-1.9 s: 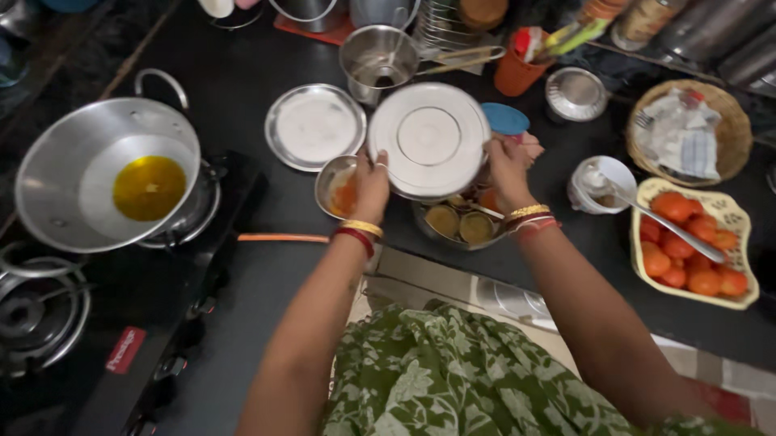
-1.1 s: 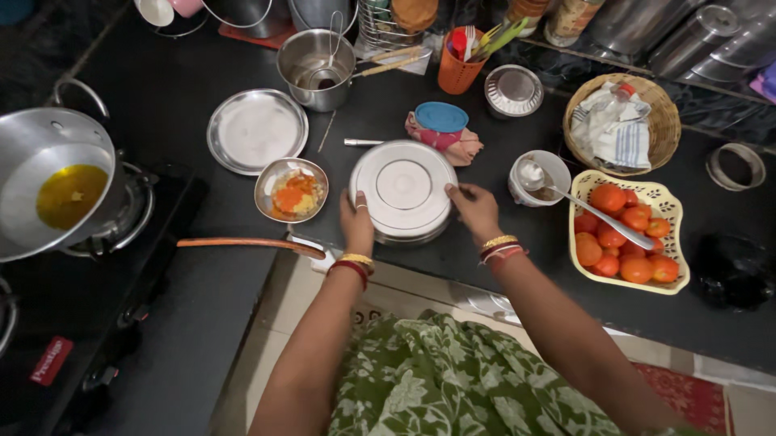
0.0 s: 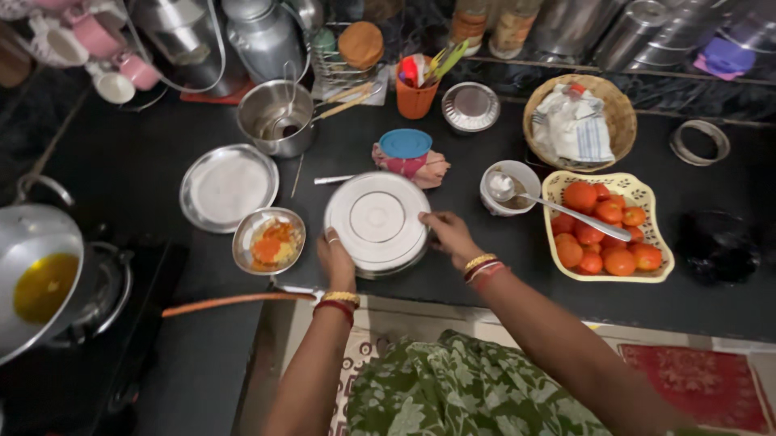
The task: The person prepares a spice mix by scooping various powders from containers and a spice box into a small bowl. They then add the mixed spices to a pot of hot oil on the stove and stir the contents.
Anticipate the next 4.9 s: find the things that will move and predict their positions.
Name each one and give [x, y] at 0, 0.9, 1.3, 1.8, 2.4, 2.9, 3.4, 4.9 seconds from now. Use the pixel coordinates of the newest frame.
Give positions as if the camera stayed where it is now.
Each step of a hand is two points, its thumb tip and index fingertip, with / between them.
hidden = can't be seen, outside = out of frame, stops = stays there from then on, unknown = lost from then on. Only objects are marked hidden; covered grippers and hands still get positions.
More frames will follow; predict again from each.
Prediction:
round steel spice box lid: [377, 218] [721, 0] outside outside outside hidden hidden hidden
round steel spice box: [383, 264] [673, 85] outside outside outside hidden hidden hidden
long steel spoon: [560, 210] [560, 210] [560, 210] [560, 210] [560, 210] [560, 210] [559, 205] [300, 218]
small steel bowl: [269, 241] [269, 241] [269, 241] [269, 241] [269, 241] [269, 241] [269, 241] [284, 250]
left hand: [328, 229]/[325, 229] outside outside outside outside [662, 95]/[678, 74] [568, 208]/[576, 203] [248, 268]/[236, 269]
right hand: [422, 216]/[423, 220] outside/[765, 36] outside outside outside [690, 75]/[685, 62] [572, 216]/[577, 205] [332, 230]/[322, 222]

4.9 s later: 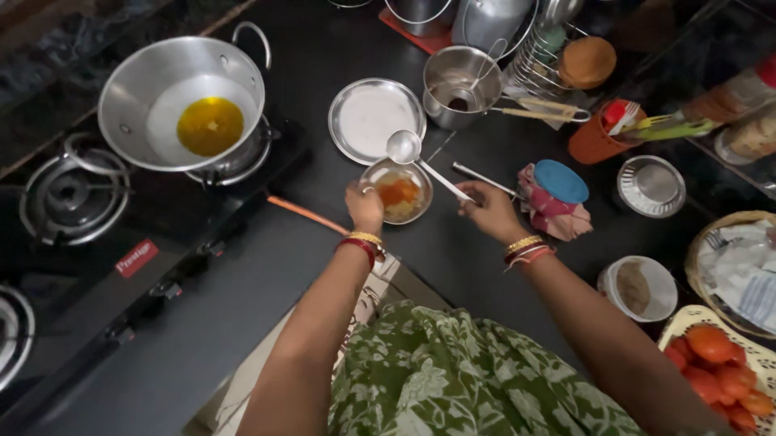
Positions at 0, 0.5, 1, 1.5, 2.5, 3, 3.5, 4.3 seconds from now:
long steel spoon: [436, 174] [456, 180] [461, 182] [456, 195] [449, 197] [451, 196] [451, 191] [403, 114]
small steel bowl: [396, 191] [409, 191] [417, 181] [420, 170] [411, 183] stops
flat steel plate: [377, 121] [377, 121] [377, 121] [377, 121] [377, 121] [380, 100] [390, 76] [197, 161]
left hand: [367, 186]/[355, 180] [382, 182]/[378, 178] [391, 174]/[386, 170] [396, 161]/[400, 151] [370, 155]/[367, 168] [373, 116]/[365, 115] [365, 113]/[354, 113] [169, 231]/[167, 220]
right hand: [463, 202]/[457, 190] [476, 208]/[476, 200] [488, 203]/[478, 189] [488, 221]/[480, 206] [472, 221]/[469, 209] [476, 221]/[470, 210] [480, 214]/[475, 203] [443, 129]/[434, 122]

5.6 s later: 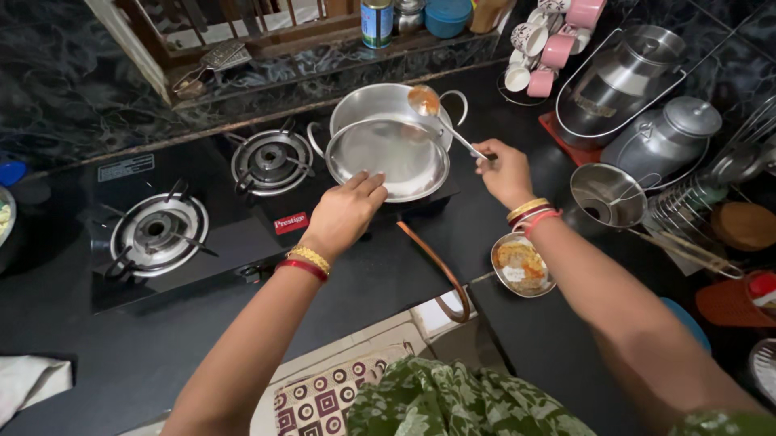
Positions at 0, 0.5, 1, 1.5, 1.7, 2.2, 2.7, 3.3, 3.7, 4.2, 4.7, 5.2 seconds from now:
long steel spoon: [453, 131] [469, 134] [535, 178] [571, 274] [559, 271] [560, 289] [571, 269] [548, 278] [556, 271] [559, 271] [549, 278] [543, 270]
small steel bowl: [524, 264] [524, 264] [524, 264] [514, 253] [511, 254] [511, 252] [515, 253] [516, 251] [517, 252] [518, 253] [517, 253] [512, 243]
flat steel plate: [388, 159] [392, 132] [385, 130] stops
left hand: [371, 204]/[378, 193] [403, 179]/[390, 168] [467, 199]/[469, 191] [479, 255]/[479, 245] [477, 257]/[480, 243] [478, 247]/[483, 236] [483, 254]/[488, 240] [485, 248]/[488, 236] [482, 248]/[488, 237] [485, 252]/[490, 236] [484, 255]/[488, 239] [482, 259]/[481, 241]
right hand: [482, 160]/[474, 147] [480, 164]/[476, 149] [552, 213]/[548, 197] [601, 302]/[589, 285] [588, 304]/[574, 284] [594, 322]/[573, 301] [592, 296]/[579, 276] [576, 324]/[562, 293] [575, 311]/[564, 279] [583, 314]/[569, 281] [574, 319]/[563, 291] [568, 309]/[557, 285]

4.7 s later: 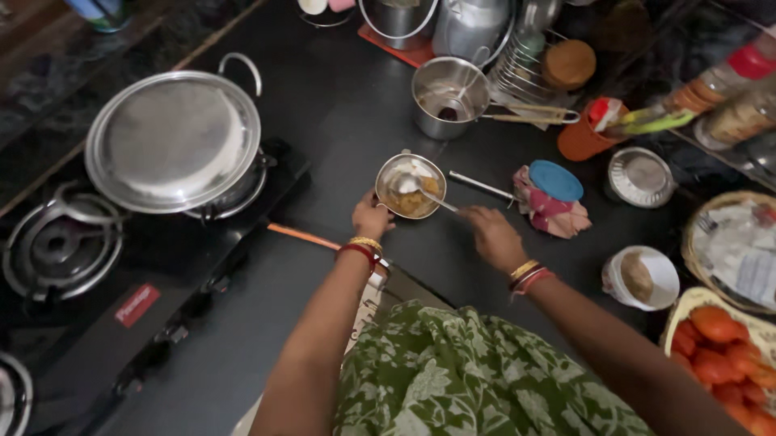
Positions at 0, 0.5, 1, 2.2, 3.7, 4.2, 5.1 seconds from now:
long steel spoon: [444, 203] [438, 201] [444, 210] hidden hidden hidden [409, 215]
small steel bowl: [410, 187] [404, 184] [411, 195] hidden hidden hidden [364, 209]
long steel tongs: hidden hidden hidden outside outside outside [177, 101]
left hand: [381, 206]/[379, 187] [381, 211]/[372, 193] [372, 202]/[365, 184] outside outside outside [70, 85]/[137, 79]
right hand: [480, 230]/[461, 211] [472, 223]/[453, 207] [446, 209]/[433, 190] outside outside outside [195, 100]/[203, 126]

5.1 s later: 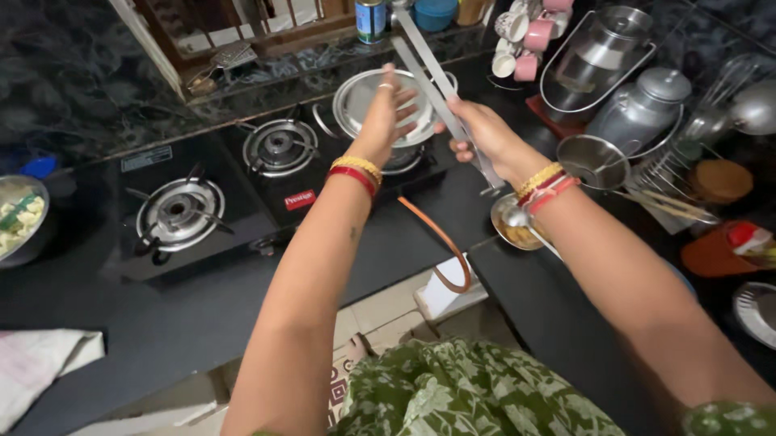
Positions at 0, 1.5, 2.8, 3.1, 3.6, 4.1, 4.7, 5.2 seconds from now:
flat steel plate: [378, 107] [378, 107] [395, 107] [381, 110] [378, 69] [282, 121] [221, 197] [211, 196]
long steel tongs: [444, 97] [440, 71] [468, 180] [428, 163] [401, 126] [354, 150] [284, 215] [292, 225]
left hand: [387, 72]/[405, 84] [308, 100]/[320, 118] [343, 124]/[361, 137] [351, 127]/[366, 134] [325, 139]/[342, 140] [229, 173]/[251, 167] [185, 241]/[209, 231] [222, 244]/[245, 243]
right hand: [454, 100]/[443, 118] [454, 101]/[454, 86] [474, 173]/[464, 181] [426, 152]/[419, 160] [409, 152]/[413, 146] [363, 156]/[358, 151] [300, 219]/[287, 211] [313, 234]/[296, 217]

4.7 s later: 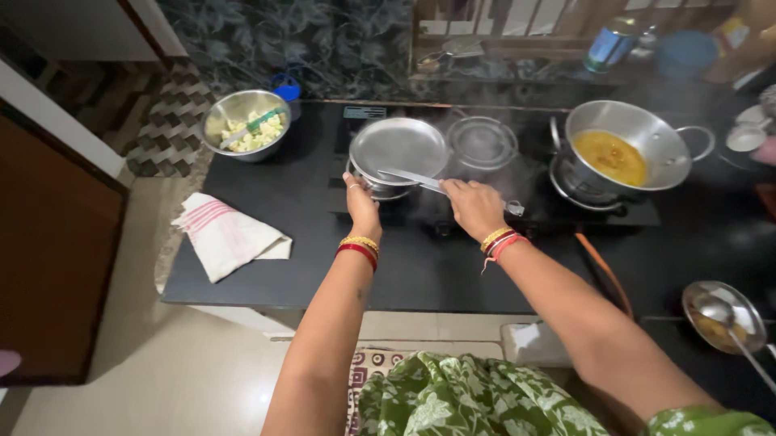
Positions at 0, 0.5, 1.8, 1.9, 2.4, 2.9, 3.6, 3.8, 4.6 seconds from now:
long steel spoon: [744, 349] [744, 349] [775, 319] outside outside outside outside [770, 114] [771, 79]
small steel bowl: [723, 316] [723, 316] [723, 316] [723, 316] [748, 300] outside [705, 67] [660, 56] [656, 69]
long steel tongs: [439, 187] [441, 199] [476, 262] stops
left hand: [346, 176]/[362, 174] [371, 189]/[386, 196] [610, 271]/[604, 270] [621, 277]/[614, 275] [630, 295]/[626, 293] [684, 246]/[672, 244] [583, 88]/[571, 82] [560, 83]/[551, 81] [562, 91]/[557, 90]
right hand: [451, 197]/[443, 184] [456, 214]/[448, 192] [684, 325]/[705, 310] [706, 356]/[732, 334] [741, 384]/[733, 356] outside [707, 182]/[697, 147] [669, 193]/[657, 160] [680, 165]/[668, 130]

